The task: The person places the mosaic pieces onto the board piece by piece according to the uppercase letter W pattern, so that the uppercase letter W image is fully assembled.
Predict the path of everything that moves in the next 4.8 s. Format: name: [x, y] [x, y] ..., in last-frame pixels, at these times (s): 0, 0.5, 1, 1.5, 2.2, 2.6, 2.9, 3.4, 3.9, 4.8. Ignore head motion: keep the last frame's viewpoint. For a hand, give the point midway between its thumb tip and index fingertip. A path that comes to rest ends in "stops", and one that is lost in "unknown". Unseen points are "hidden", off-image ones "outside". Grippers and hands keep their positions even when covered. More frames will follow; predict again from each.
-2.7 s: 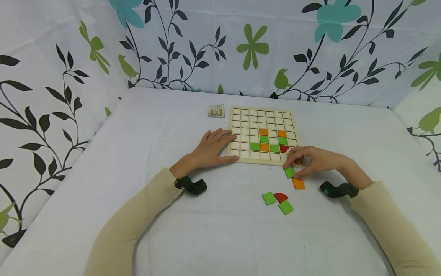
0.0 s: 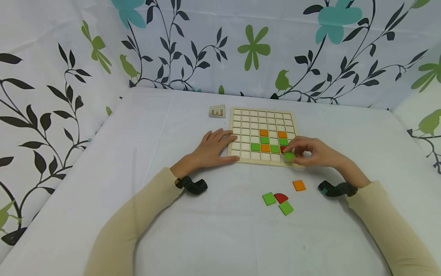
green square tile: [289, 156] [291, 150] [291, 145] [290, 141] [289, 136] [289, 134] [288, 132] [286, 129] [286, 128] [284, 126]
right hand: [285, 157] [285, 152] [285, 147] [284, 143] [282, 137] [282, 135] [281, 133] [280, 130] [280, 128] [277, 125]

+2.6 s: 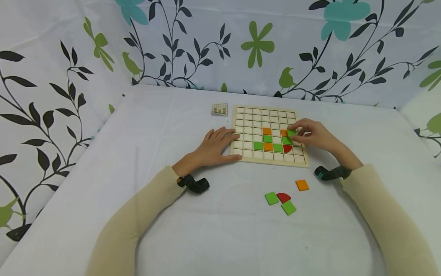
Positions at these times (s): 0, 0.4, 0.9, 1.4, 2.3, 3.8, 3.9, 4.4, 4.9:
green square tile: [292, 133] [291, 131] [290, 128] [289, 127] [287, 125] stops
right hand: [286, 134] [284, 132] [283, 129] [283, 126] [281, 124] [282, 126] [282, 126] [284, 127] [283, 130]

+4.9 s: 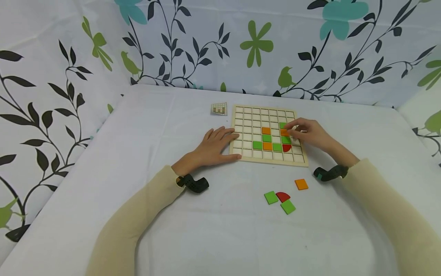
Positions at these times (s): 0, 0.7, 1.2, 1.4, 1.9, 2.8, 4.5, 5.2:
right hand: [282, 130] [280, 137] [281, 141] [280, 143] [280, 149] [279, 157] [277, 181] [281, 196]

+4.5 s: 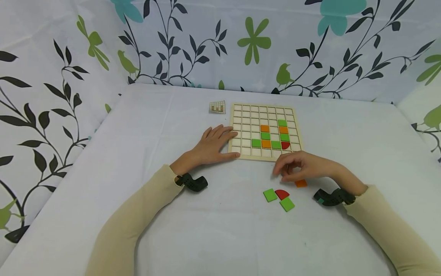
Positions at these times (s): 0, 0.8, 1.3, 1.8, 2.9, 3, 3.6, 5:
red quarter-circle tile: [282, 194] [282, 194] [282, 194] [282, 193] [276, 189] [276, 189] [276, 188] [266, 160]
right hand: [276, 179] [279, 194] [279, 195] [279, 193] [272, 192] [272, 192] [271, 189] [263, 163]

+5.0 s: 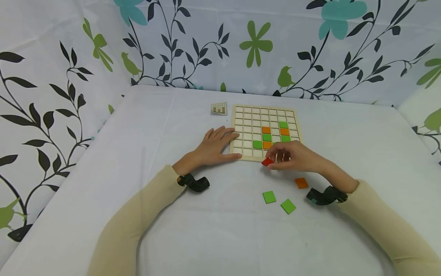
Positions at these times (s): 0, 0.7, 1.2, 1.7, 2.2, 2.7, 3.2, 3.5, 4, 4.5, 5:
red quarter-circle tile: [267, 162] [260, 154] [257, 151] [251, 147] [249, 144] stops
right hand: [265, 164] [257, 157] [254, 154] [248, 148] [247, 145] stops

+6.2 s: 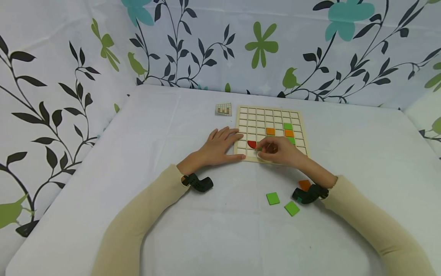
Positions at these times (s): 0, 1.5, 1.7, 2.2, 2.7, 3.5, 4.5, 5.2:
green square tile: [273, 198] [273, 198] [273, 198] [273, 198] [273, 198] [273, 198] [270, 193] [268, 185]
right hand: [254, 153] [258, 169] [258, 172] [263, 183] [267, 193] [268, 200] [267, 194] [264, 187]

